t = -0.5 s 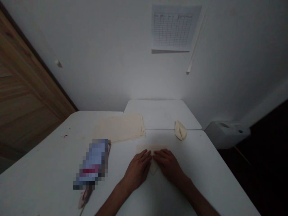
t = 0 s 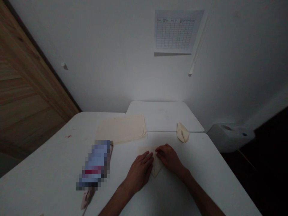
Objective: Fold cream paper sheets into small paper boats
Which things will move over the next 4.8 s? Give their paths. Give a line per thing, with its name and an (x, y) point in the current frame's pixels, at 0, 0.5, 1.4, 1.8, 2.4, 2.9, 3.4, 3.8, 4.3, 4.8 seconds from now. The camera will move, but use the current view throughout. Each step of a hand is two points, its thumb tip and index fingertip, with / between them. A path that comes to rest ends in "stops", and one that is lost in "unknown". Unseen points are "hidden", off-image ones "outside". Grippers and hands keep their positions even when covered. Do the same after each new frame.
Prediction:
left hand: (151, 166)/(156, 160) (151, 166)/(157, 159) (156, 173)/(157, 160) stops
right hand: (159, 154)/(156, 152) (158, 154)/(157, 153) (160, 166)/(160, 165) (161, 169)/(159, 171) (170, 165)/(166, 160) (173, 161)/(170, 156) (169, 163)/(165, 159) (160, 163)/(157, 159) (171, 152)/(170, 155) (160, 162)/(156, 163)

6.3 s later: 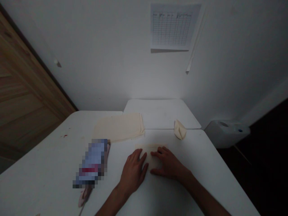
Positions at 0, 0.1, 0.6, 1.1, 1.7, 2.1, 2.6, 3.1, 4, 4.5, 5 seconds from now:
left hand: (146, 164)/(148, 155) (145, 166)/(149, 159) (142, 173)/(151, 165) (135, 165)/(139, 156) (135, 163)/(139, 154) (139, 168)/(143, 158) (140, 169)/(149, 158) (140, 167)/(141, 153) (150, 153)/(153, 147) stops
right hand: (152, 174)/(151, 155) (152, 174)/(151, 154) (151, 174)/(151, 155) (152, 175)/(151, 154) (152, 174)/(151, 154) (152, 174)/(151, 154) (152, 174)/(151, 154) (152, 174)/(152, 154) (158, 159)/(155, 156) (157, 157)/(154, 143) (157, 157)/(154, 144)

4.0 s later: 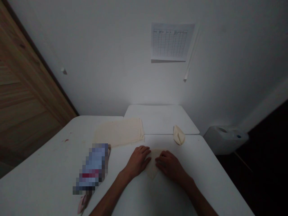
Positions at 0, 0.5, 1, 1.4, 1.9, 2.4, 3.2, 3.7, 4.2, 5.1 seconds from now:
left hand: (150, 158)/(153, 152) (150, 159)/(152, 151) (150, 159)/(152, 151) (149, 159)/(151, 149) (141, 157)/(142, 158) (140, 160)/(143, 162) (150, 165)/(155, 164) (148, 165)/(154, 163) stops
right hand: (157, 165)/(155, 161) (156, 163)/(153, 149) (157, 163)/(154, 149) (156, 162)/(154, 151) (156, 157)/(156, 157) (159, 158)/(157, 158) (161, 161)/(157, 159) (159, 162)/(156, 160) (157, 164)/(154, 162) (169, 166)/(162, 158)

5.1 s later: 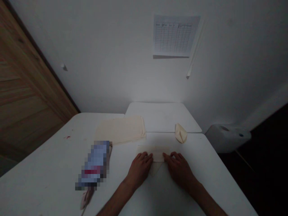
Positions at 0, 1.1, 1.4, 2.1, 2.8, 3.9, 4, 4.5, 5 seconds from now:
left hand: (149, 164)/(153, 160) (148, 164)/(154, 160) (149, 164)/(154, 161) (147, 164)/(154, 160) (141, 163)/(144, 161) (147, 170)/(151, 159) (150, 172)/(154, 158) (148, 177)/(145, 158) (146, 177)/(142, 159)
right hand: (171, 164)/(163, 155) (164, 162)/(158, 155) (170, 160)/(167, 155) (159, 158)/(154, 156) (160, 160)/(154, 155) (160, 160)/(153, 155) (160, 160)/(153, 155) (166, 161)/(160, 155) (170, 161)/(167, 154)

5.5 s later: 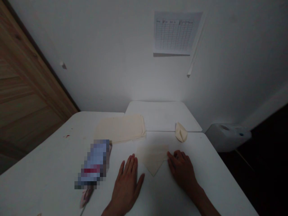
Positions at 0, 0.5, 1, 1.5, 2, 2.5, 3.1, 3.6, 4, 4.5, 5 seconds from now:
partly folded cream paper sheet: (153, 157) (155, 158) (154, 157) (153, 160) (154, 162) (154, 151) (154, 156) (153, 156) (156, 154) stops
left hand: (143, 175)/(139, 159) (144, 152)/(146, 148) (148, 155)/(150, 145) (146, 155)/(146, 154) (145, 155)/(147, 155) (145, 153)/(149, 152) (143, 163)/(146, 162) (139, 164)/(141, 163) (149, 158)/(148, 158) (151, 156)/(150, 154) (151, 156)/(150, 154)
right hand: (171, 159)/(168, 153) (170, 150)/(167, 148) (160, 157)/(156, 144) (160, 157)/(159, 153) (161, 156)/(160, 155) (164, 151)/(161, 152) (166, 162)/(163, 163) (169, 162)/(165, 162) (167, 157)/(164, 152) (166, 157)/(164, 148) (166, 157)/(163, 151)

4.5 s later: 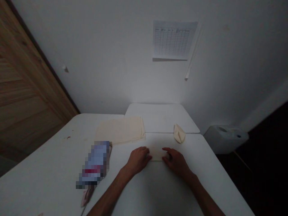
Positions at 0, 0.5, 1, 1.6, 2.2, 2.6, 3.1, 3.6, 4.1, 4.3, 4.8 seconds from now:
left hand: (150, 157)/(149, 155) (150, 157)/(149, 155) (150, 157)/(149, 155) (150, 158)/(148, 155) (148, 159)/(148, 158) (146, 163)/(146, 164) (147, 160)/(146, 160) (147, 159)/(146, 160) (147, 159)/(146, 159) (147, 159)/(146, 160) (146, 160)/(148, 155)
right hand: (165, 158)/(163, 150) (165, 158)/(161, 153) (158, 168)/(153, 163) (166, 167)/(162, 160) (163, 160)/(162, 150) (162, 161)/(159, 156) (163, 160)/(159, 152) (163, 159)/(159, 152) (158, 160)/(157, 152) stops

